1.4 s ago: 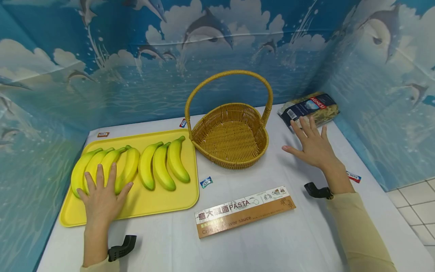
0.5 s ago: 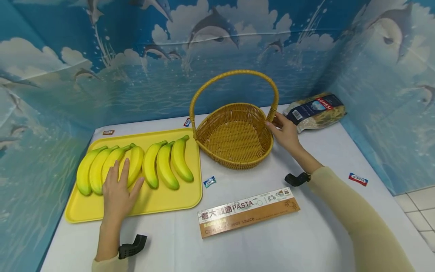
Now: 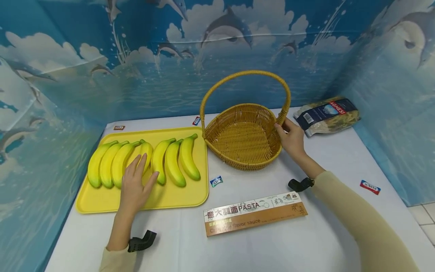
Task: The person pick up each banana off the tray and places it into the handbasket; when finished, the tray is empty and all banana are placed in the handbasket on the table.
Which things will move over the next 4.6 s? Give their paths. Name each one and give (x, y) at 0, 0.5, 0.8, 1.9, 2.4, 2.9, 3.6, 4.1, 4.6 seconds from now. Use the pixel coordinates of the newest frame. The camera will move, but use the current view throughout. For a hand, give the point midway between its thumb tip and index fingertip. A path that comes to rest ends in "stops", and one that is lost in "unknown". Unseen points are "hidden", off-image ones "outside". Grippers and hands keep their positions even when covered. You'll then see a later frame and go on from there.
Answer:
yellow banana: (95, 162) (95, 162) (95, 162) (97, 157) (143, 140) (229, 125) (231, 117) (230, 121) (220, 128)
left hand: (157, 163) (91, 150) (85, 154) (98, 161) (146, 146) (229, 128) (238, 118) (237, 121) (244, 126)

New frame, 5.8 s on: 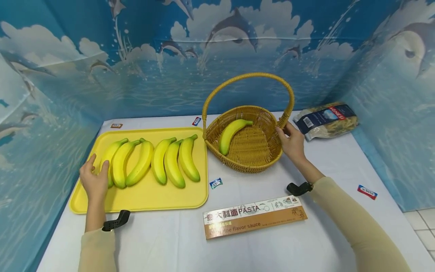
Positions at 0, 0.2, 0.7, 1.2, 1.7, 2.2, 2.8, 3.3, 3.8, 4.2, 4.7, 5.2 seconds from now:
yellow banana: (108, 156) (106, 158) (100, 149) (180, 137) (245, 124) (247, 124) (247, 131) (242, 136) stops
yellow banana: (120, 161) (120, 161) (120, 161) (120, 161) (120, 161) (120, 161) (120, 161) (120, 161) (120, 161) (119, 158) (119, 158) (133, 138)
left hand: (106, 158) (109, 161) (101, 156) (174, 149) (242, 132) (247, 129) (250, 130) (226, 152) (126, 148) (124, 156) (121, 160) (136, 145)

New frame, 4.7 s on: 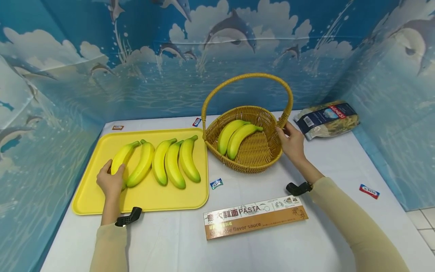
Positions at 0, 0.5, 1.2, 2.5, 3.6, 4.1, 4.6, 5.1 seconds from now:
yellow banana: (120, 159) (133, 139) (246, 129) (252, 137) (251, 141) stops
yellow banana: (144, 163) (144, 163) (144, 163) (144, 163) (144, 163) (144, 163) (147, 159) (165, 140)
left hand: (122, 161) (136, 146) (245, 134) (258, 135) (128, 151) (146, 161) (149, 163) (167, 148)

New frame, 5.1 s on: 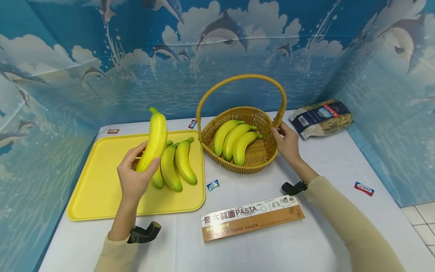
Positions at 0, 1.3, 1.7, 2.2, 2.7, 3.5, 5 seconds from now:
yellow banana: (156, 141) (259, 144) (259, 147) stops
yellow banana: (157, 176) (157, 176) (157, 176) (157, 176) (157, 176) (153, 159) (229, 128)
left hand: (162, 151) (264, 144) (262, 143) (181, 142) (145, 148) (158, 158) (235, 126)

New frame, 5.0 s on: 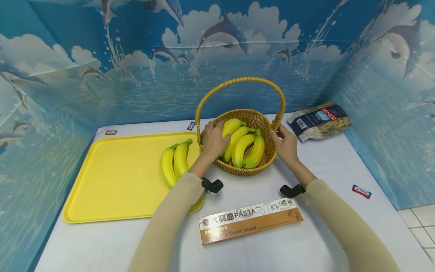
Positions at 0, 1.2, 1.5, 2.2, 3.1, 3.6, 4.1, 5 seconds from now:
yellow banana: (167, 165) (167, 165) (169, 165) (176, 153) (235, 129) (235, 134) (230, 141) (230, 141)
left hand: (234, 128) (172, 155) (172, 158) (185, 142) (244, 125) (245, 131) (199, 137) (184, 151)

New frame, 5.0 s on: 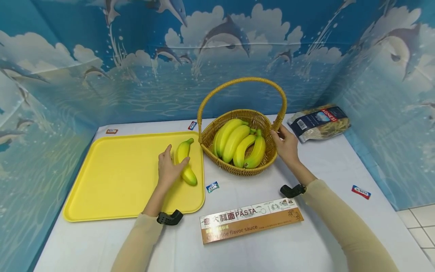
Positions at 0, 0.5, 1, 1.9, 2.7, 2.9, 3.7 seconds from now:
yellow banana: (182, 159) (183, 160) (169, 152) (246, 131) (255, 133) (263, 138) (263, 138)
left hand: (185, 151) (188, 155) (176, 149) (253, 126) (261, 130) (262, 134) (181, 155)
right hand: (279, 127) (280, 127) (280, 127) (279, 127) (279, 127) (279, 127) (289, 132)

